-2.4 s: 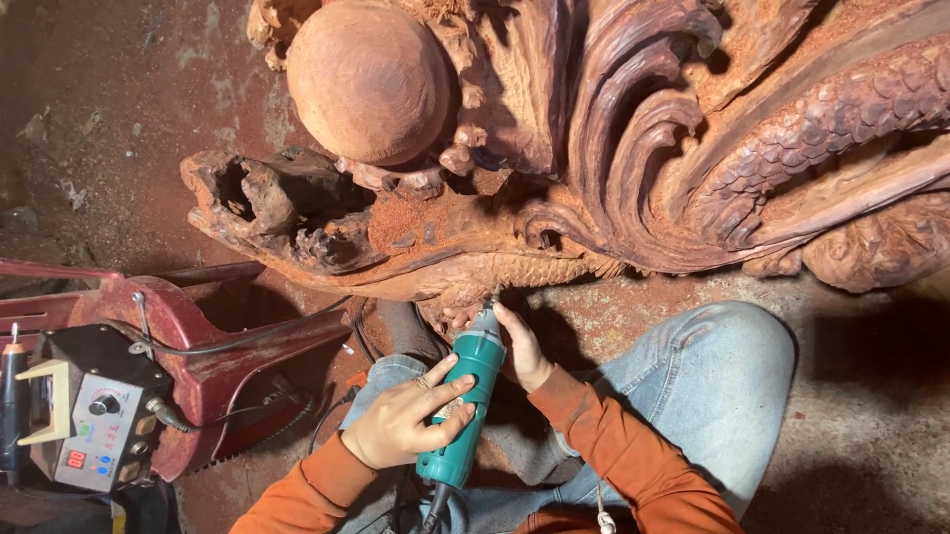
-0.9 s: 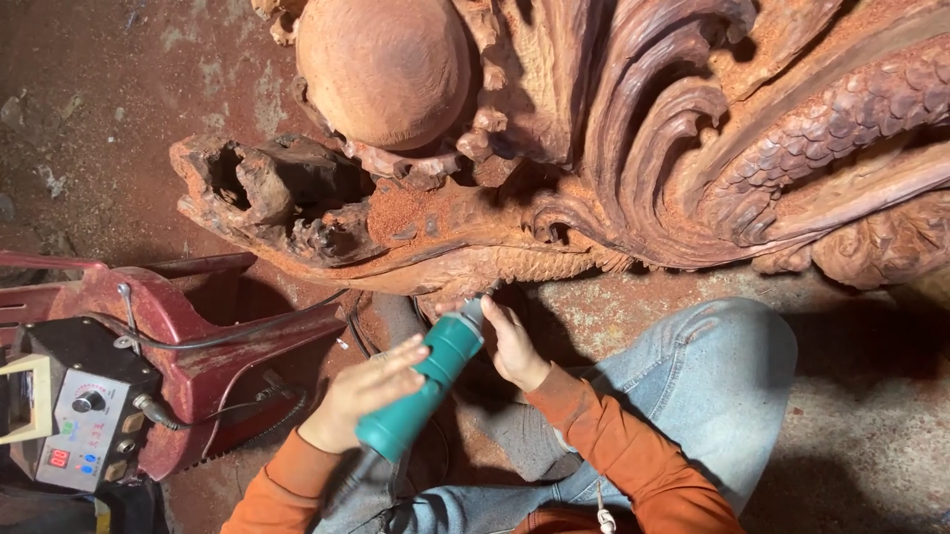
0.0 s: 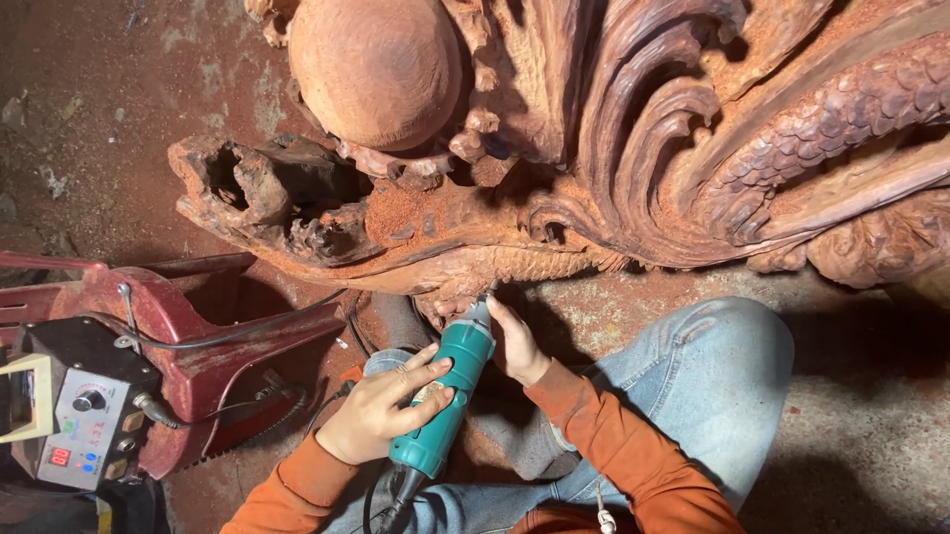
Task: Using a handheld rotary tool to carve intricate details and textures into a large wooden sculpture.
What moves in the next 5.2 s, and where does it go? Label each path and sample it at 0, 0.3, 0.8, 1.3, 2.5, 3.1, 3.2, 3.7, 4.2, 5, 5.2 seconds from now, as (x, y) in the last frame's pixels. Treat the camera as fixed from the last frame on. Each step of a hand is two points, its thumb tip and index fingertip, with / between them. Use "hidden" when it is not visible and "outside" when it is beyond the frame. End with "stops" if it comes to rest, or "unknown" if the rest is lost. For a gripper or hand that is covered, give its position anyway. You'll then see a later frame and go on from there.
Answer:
teal rotary carving tool: (444, 395) (444, 390) (419, 374) (428, 374) (440, 381) (427, 373) (426, 372) (424, 370) (423, 368) (427, 379) (430, 383)
left hand: (440, 408)/(448, 394) (441, 409)/(449, 390) (412, 398)/(416, 369) (422, 401)/(427, 375) (430, 402)/(443, 393) (423, 400)/(434, 378) (422, 399)/(433, 374) (418, 401)/(429, 378) (419, 398)/(430, 366) (423, 408)/(433, 379) (426, 411)/(436, 382)

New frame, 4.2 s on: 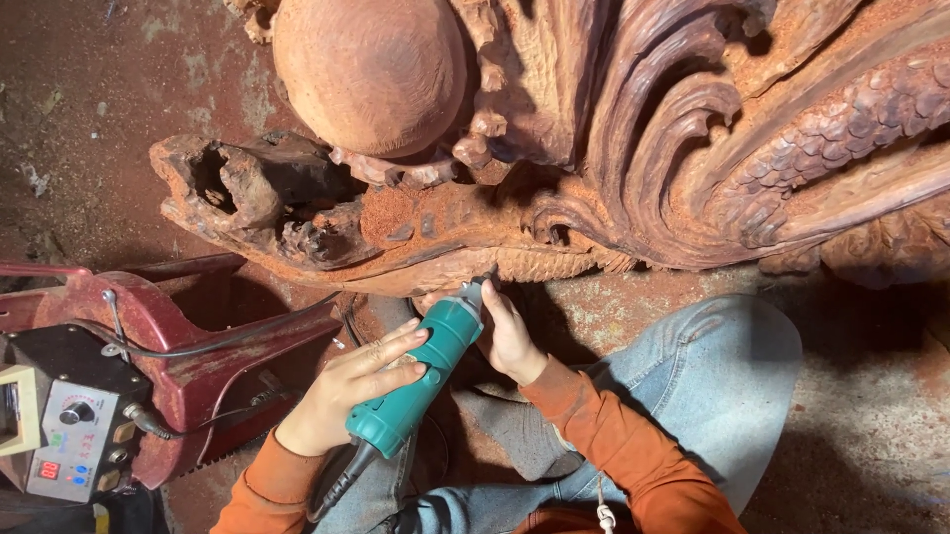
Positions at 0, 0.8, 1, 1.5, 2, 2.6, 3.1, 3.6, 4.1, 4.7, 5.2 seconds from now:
teal rotary carving tool: (417, 374) (422, 385) (425, 388) (433, 394) (437, 394) (446, 392) (452, 392) (419, 376) (425, 376) (416, 371) (407, 372)
left hand: (414, 405)/(425, 373) (418, 415)/(427, 386) (421, 417)/(431, 389) (427, 423)/(437, 397) (431, 420)/(443, 395) (437, 414)/(450, 396) (439, 409)/(455, 399) (409, 404)/(416, 374) (414, 402)/(422, 378) (410, 392)/(410, 358) (412, 402)/(400, 357)
right hand: (489, 281)/(443, 297) (485, 285)/(438, 307) (483, 287)/(438, 310) (485, 292)/(439, 311) (487, 292)/(444, 312) (491, 293)/(447, 316) (496, 292)/(451, 314) (490, 293)/(447, 302) (490, 290)/(448, 299) (489, 288)/(469, 296) (486, 297)/(469, 304)

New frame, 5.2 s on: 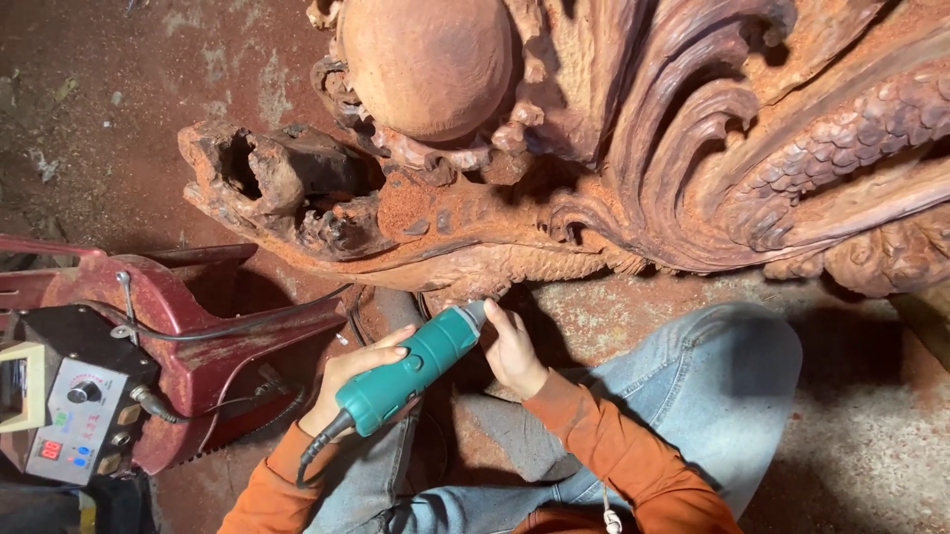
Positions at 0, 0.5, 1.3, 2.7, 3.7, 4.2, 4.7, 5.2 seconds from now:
teal rotary carving tool: (411, 369) (419, 370) (424, 371) (419, 373) (423, 354) (427, 344) (436, 346) (438, 353)
left hand: (415, 399)/(406, 353) (418, 399)/(413, 357) (417, 398)/(420, 362) (412, 400)/(415, 372) (424, 384)/(417, 348) (423, 366)/(425, 335) (431, 377)/(442, 336) (433, 379)/(447, 339)
right hand: (489, 300)/(472, 306) (487, 294)/(470, 302) (494, 294)/(459, 300) (488, 295)/(448, 298) (492, 274)/(472, 279) (495, 260)/(481, 265) (495, 258)/(478, 262) (492, 262)/(472, 262)

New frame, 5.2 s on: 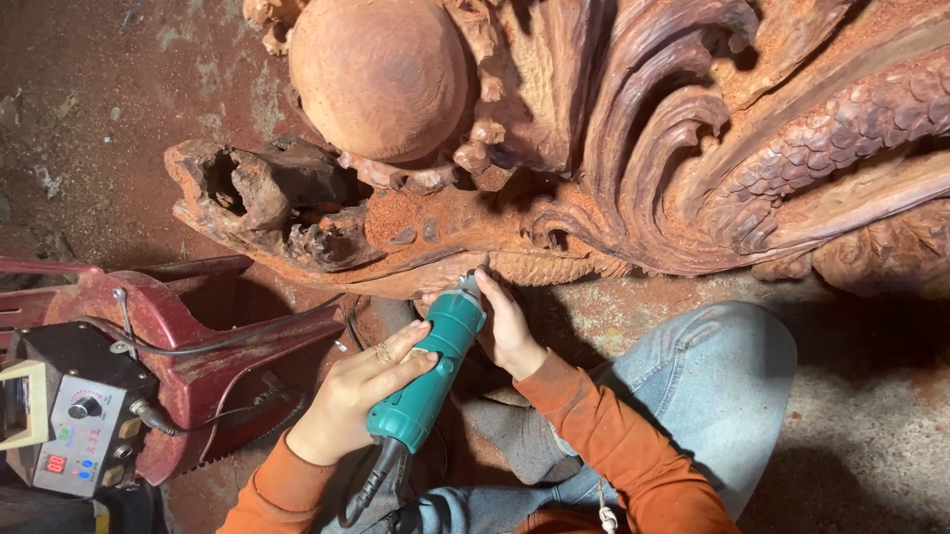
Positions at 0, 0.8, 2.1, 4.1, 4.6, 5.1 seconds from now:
teal rotary carving tool: (427, 368) (440, 373) (498, 413) (628, 411) (663, 409) (608, 394)
left hand: (422, 395)/(433, 357) (431, 402)/(447, 366) (428, 463)/(460, 478) outside unknown
right hand: (482, 274)/(463, 274) (489, 279)/(445, 300) (567, 315)/(531, 317) (652, 354)/(623, 363) (659, 342)/(627, 357) (635, 330)/(602, 347)

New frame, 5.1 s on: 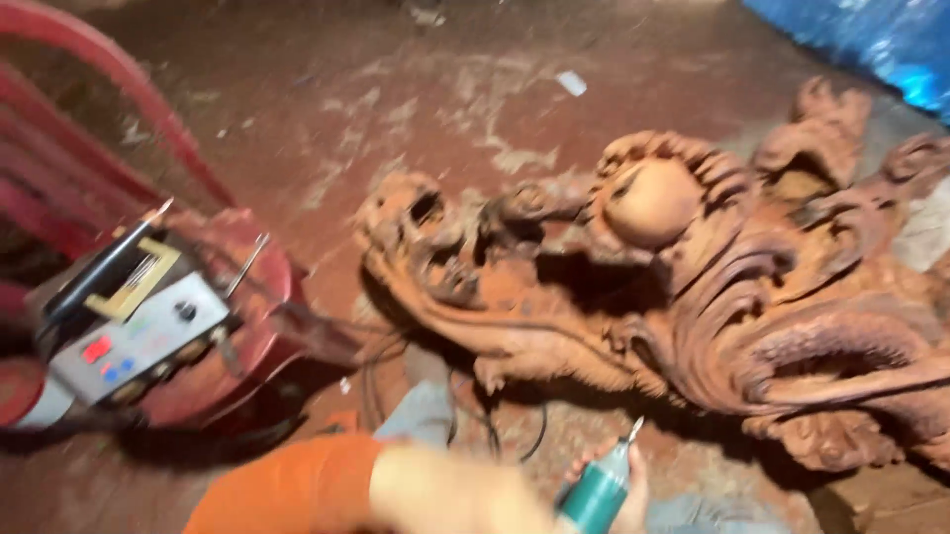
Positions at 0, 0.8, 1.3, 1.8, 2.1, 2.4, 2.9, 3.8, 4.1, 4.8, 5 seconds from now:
teal rotary carving tool: (597, 495) (501, 455) (515, 454) (522, 455) (524, 455) (527, 452) (500, 447) (501, 451) (495, 442) (497, 411) (505, 406)
left hand: outside (513, 469)/(515, 407) (528, 462)/(532, 404) (537, 463)/(541, 407) (542, 460)/(540, 403) (547, 457)/(542, 400) (513, 458)/(526, 401) (517, 462)/(524, 402) (509, 460)/(517, 397) (513, 422)/(532, 376) (520, 415)/(539, 373)
right hand: (633, 449)/(605, 455) (557, 402)/(516, 402) (565, 401)/(530, 402) (572, 404)/(531, 405) (569, 399)/(535, 400) (570, 397)/(535, 400) (553, 404)/(526, 421) (549, 398)/(521, 403) (540, 388)/(515, 389) (550, 391)/(532, 385) (557, 388)/(532, 380)

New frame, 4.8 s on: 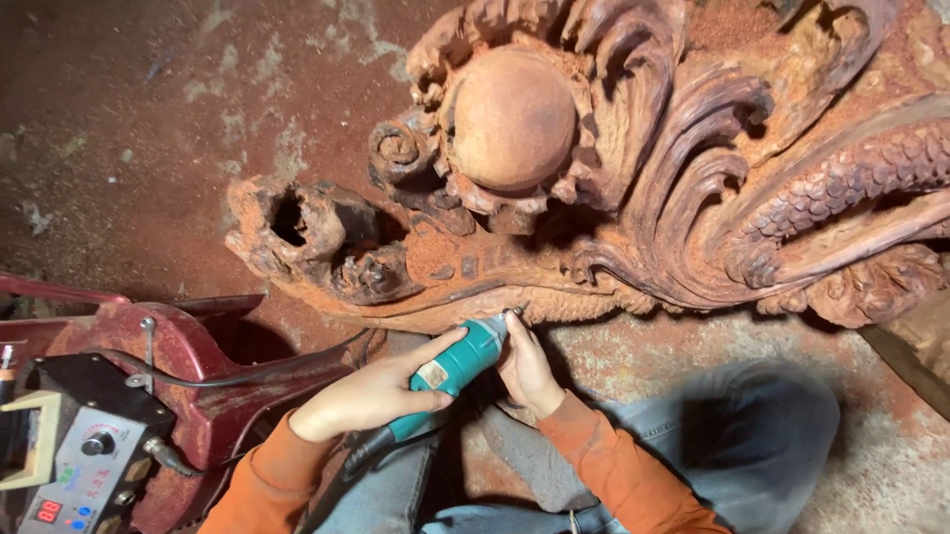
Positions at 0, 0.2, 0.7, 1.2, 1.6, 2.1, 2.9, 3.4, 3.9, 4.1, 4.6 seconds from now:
left hand: (448, 404)/(463, 328) (449, 397)/(467, 324) (455, 395)/(467, 323) (451, 398)/(465, 325) (453, 396)/(467, 324) (454, 404)/(461, 332) (444, 409)/(449, 335) (441, 405)/(446, 336) (445, 398)/(450, 328) (447, 400)/(453, 328) (435, 402)/(444, 333)
right hand: (512, 314)/(491, 316) (518, 306)/(490, 308) (517, 303)/(487, 305) (514, 308)/(485, 303) (517, 305)/(490, 303) (515, 306)/(482, 310) (507, 304)/(473, 307) (506, 301)/(475, 297) (511, 298)/(479, 299) (510, 296)/(479, 298) (500, 304)/(473, 312)

